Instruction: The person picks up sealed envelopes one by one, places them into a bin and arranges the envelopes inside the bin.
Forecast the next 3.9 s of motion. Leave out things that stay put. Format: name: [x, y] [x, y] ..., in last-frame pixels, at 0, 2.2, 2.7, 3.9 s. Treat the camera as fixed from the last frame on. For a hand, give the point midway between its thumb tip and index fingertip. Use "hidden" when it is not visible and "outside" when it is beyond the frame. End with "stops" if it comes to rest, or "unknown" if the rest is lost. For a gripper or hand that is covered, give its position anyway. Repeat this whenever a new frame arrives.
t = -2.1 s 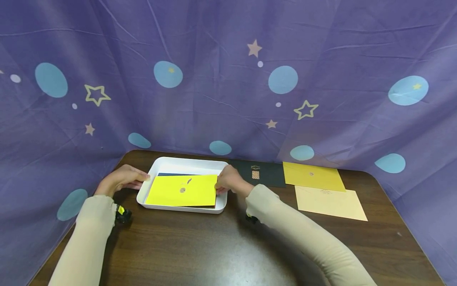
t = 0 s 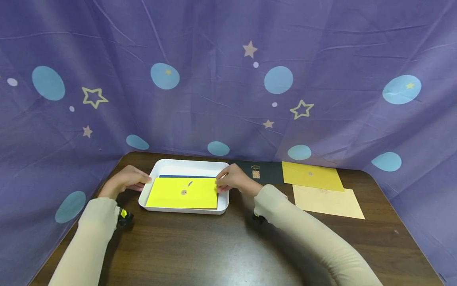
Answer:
right hand: [212, 182] [326, 177] [326, 178] [329, 179]

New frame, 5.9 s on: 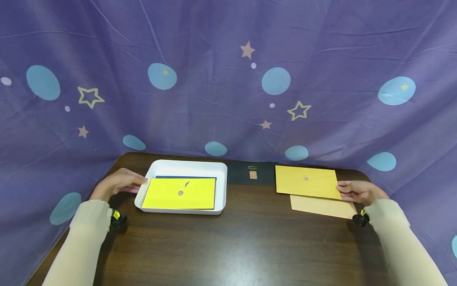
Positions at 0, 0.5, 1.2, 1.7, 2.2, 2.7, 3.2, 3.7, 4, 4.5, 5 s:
golden yellow envelope: [308, 181] [293, 177] [267, 178] [255, 180] [244, 184] [236, 184] [230, 185] [223, 187] [218, 186] [212, 185] [202, 184]
right hand: [333, 187] [317, 181] [294, 177] [283, 178] [271, 180] [261, 180] [255, 181] [247, 182] [242, 183] [236, 183] [227, 181]

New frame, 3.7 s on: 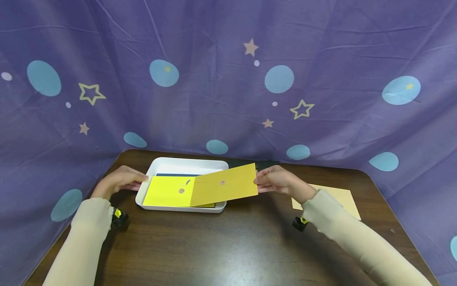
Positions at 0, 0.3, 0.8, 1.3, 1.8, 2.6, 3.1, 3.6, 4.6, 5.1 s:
golden yellow envelope: [224, 185] [219, 184] [214, 184] [204, 183] [197, 184] [187, 187] [184, 189] stops
right hand: [249, 181] [243, 181] [238, 182] [228, 180] [221, 179] [212, 185] [209, 188] stops

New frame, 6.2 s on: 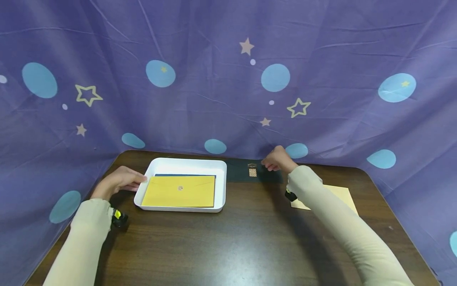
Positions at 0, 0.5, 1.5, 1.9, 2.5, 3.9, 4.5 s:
right hand: [258, 165] [268, 165] [269, 172] [269, 172] [271, 171] [279, 173] [281, 175]

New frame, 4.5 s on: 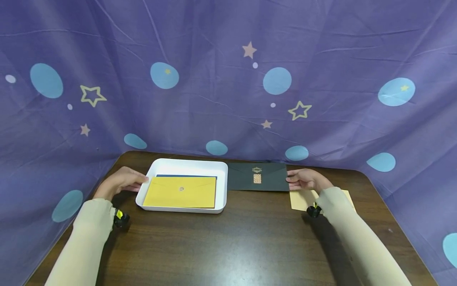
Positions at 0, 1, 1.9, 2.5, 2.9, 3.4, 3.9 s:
dark green envelope: [257, 176] [262, 172] [241, 173] [229, 178] [221, 182] [211, 183] [204, 183]
right hand: [282, 177] [287, 174] [271, 172] [258, 173] [248, 174] [238, 176] [231, 175]

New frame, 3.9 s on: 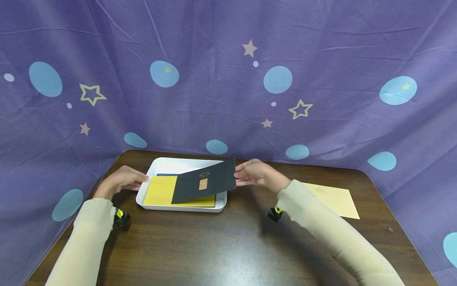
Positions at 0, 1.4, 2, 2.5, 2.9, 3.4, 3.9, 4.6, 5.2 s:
dark green envelope: [204, 182] [196, 183] [191, 185] [188, 185] [186, 186] [181, 188] stops
right hand: [231, 175] [221, 178] [217, 181] [215, 181] [213, 184] [209, 188] stops

